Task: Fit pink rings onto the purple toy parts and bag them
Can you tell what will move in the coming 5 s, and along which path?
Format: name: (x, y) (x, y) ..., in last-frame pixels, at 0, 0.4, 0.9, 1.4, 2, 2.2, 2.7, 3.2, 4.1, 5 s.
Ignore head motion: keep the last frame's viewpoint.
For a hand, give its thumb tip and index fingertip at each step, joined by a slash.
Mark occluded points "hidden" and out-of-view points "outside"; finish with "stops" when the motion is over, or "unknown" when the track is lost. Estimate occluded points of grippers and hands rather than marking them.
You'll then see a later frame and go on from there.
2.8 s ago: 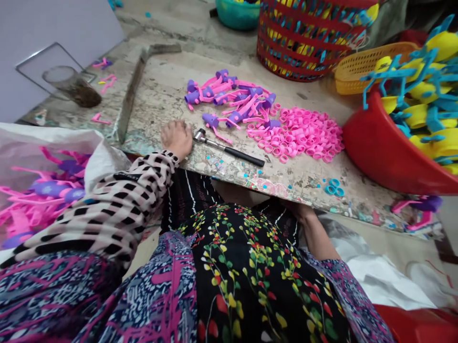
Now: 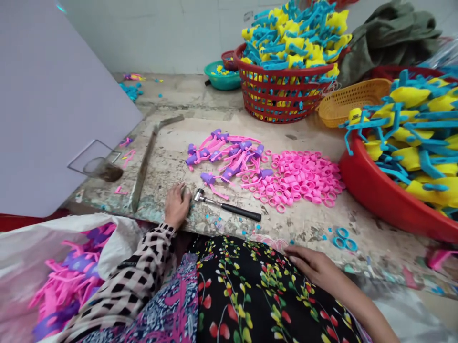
purple toy part with pink legs: (209, 179) (209, 179) (209, 179) (209, 179) (235, 184) (248, 192) (243, 204) (245, 207) (248, 206) (252, 206)
left hand: (188, 192)/(185, 185) (188, 193)/(186, 186) (193, 185)/(195, 182) (203, 178)/(203, 185) (245, 184)/(242, 174) (248, 192)/(247, 180) (241, 202)/(241, 192) (243, 203)/(244, 194) (245, 203)/(247, 191) (255, 205)/(254, 195)
right hand: (291, 256)/(282, 251) (283, 224)/(276, 220) (233, 183)/(232, 181) (237, 176)/(231, 172) (257, 180)/(253, 171) (257, 183)/(256, 172) (286, 192)/(281, 189) (288, 193)/(289, 193) (280, 215)/(275, 214) (281, 192)/(278, 187)

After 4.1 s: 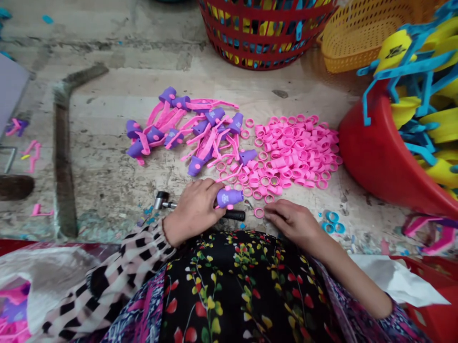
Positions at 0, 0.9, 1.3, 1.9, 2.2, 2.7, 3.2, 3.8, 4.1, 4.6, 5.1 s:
purple toy part with pink legs: (229, 198) (233, 202) (235, 203) (238, 200) stops
pink ring: hidden (263, 197) (264, 196) (266, 193) (263, 194) (259, 195) (258, 197) (255, 196) (254, 196) stops
left hand: (223, 206)/(224, 187) (236, 213)/(233, 196) (238, 214)/(234, 200) (238, 211)/(234, 199) (238, 211)/(234, 199) (238, 209)/(235, 198) (234, 210)/(233, 198) (228, 207)/(231, 194) (229, 206)/(231, 193) (227, 206)/(230, 191) (224, 201)/(226, 193)
right hand: (267, 214)/(262, 210) (270, 200)/(264, 188) (270, 199)/(264, 186) (271, 188)/(263, 188) (269, 189)/(263, 184) (265, 193)/(259, 186) (263, 194)/(257, 188) (258, 198)/(253, 188) (258, 196)/(253, 188) (256, 196)/(252, 190) (252, 197)/(250, 188)

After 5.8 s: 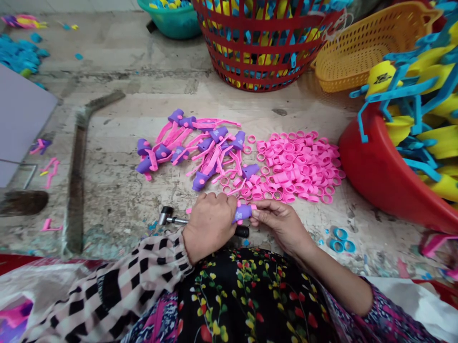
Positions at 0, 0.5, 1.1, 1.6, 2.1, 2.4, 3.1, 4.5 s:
purple toy part with pink legs: (243, 213) (238, 215) (239, 219) (239, 223) (239, 226) (238, 226) (239, 226) (246, 231)
pink ring: (254, 211) (254, 213) (256, 216) (257, 222) (257, 228) (255, 227) (256, 227) (263, 231)
left hand: (232, 215)/(229, 208) (246, 222)/(236, 211) (247, 228)/(241, 215) (252, 235)/(240, 221) (246, 242)/(240, 228) (243, 242)/(240, 229) (244, 241)/(241, 228) (245, 238)/(242, 222)
right hand: (252, 212)/(252, 205) (250, 224)/(252, 202) (251, 226)/(250, 209) (251, 233)/(248, 214) (252, 239)/(248, 227) (252, 239)/(246, 222) (253, 236)/(246, 220) (263, 191)/(243, 199)

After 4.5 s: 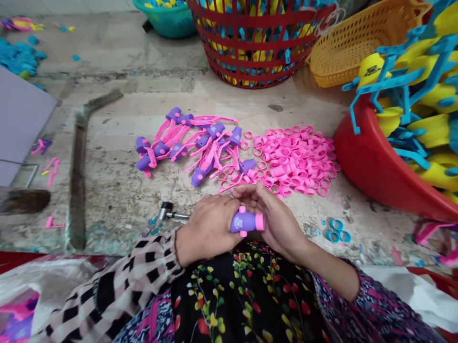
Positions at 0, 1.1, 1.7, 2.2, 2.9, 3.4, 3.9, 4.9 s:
purple toy part with pink legs: (243, 222) (245, 245) (242, 237) (125, 238) hidden hidden hidden hidden
pink ring: (260, 222) (255, 243) (254, 234) (144, 220) hidden hidden hidden hidden
purple toy part with pink legs: (198, 176) (198, 176) (198, 176) (198, 176) (198, 176) (203, 172) (170, 182) (219, 225)
left hand: (243, 229)/(240, 214) (242, 249)/(237, 234) (240, 244)/(239, 232) (151, 249)/(138, 219) (101, 227)/(95, 212) (203, 178)/(201, 167) (175, 186)/(178, 160) (208, 229)/(234, 208)
right hand: (259, 182)/(239, 191) (245, 203)/(229, 219) (246, 194)/(223, 207) (236, 216)/(228, 220) (227, 227)/(223, 228) (233, 225)/(227, 227) (242, 216)/(235, 213) (240, 220)/(237, 226)

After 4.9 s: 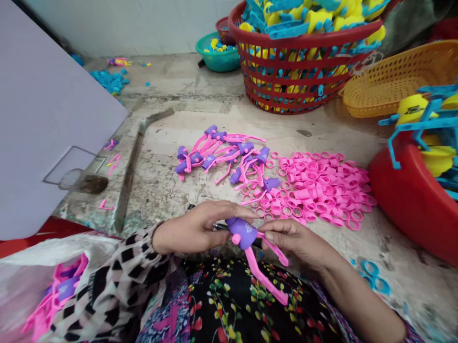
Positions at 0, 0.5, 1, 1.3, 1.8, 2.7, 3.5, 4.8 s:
purple toy part with pink legs: (243, 233) (253, 195) (246, 204) (234, 201) (249, 223) (254, 226) stops
left hand: (235, 234)/(262, 220) (240, 196)/(247, 189) (267, 217)/(256, 206) (257, 214)/(246, 202) (255, 234)/(247, 224) (260, 239)/(254, 228) (256, 236)/(248, 229) (250, 232)/(244, 221)
right hand: (263, 234)/(258, 240) (263, 222)/(263, 214) (245, 237)/(252, 234) (275, 221)/(268, 214) (283, 222)/(280, 215) (270, 220)/(270, 203) (275, 224)/(272, 208) (270, 225)/(268, 211)

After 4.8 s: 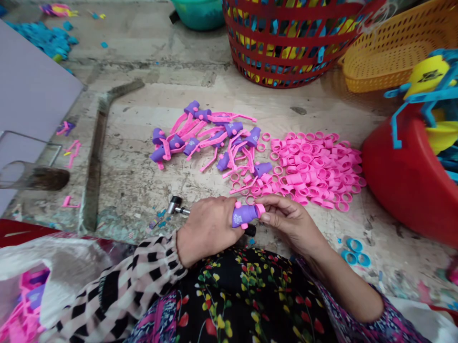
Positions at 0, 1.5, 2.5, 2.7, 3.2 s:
purple toy part with pink legs: (244, 214) (236, 217) (237, 226) stops
pink ring: (260, 210) (252, 212) (252, 225) stops
left hand: (240, 223)/(233, 212) (239, 226)/(233, 221) (243, 237)/(234, 227) (243, 240)/(234, 228) (243, 241)/(233, 229)
right hand: (261, 217)/(259, 202) (248, 221)/(246, 201) (246, 237)/(241, 217) (244, 239)/(240, 219) (244, 240)/(240, 216)

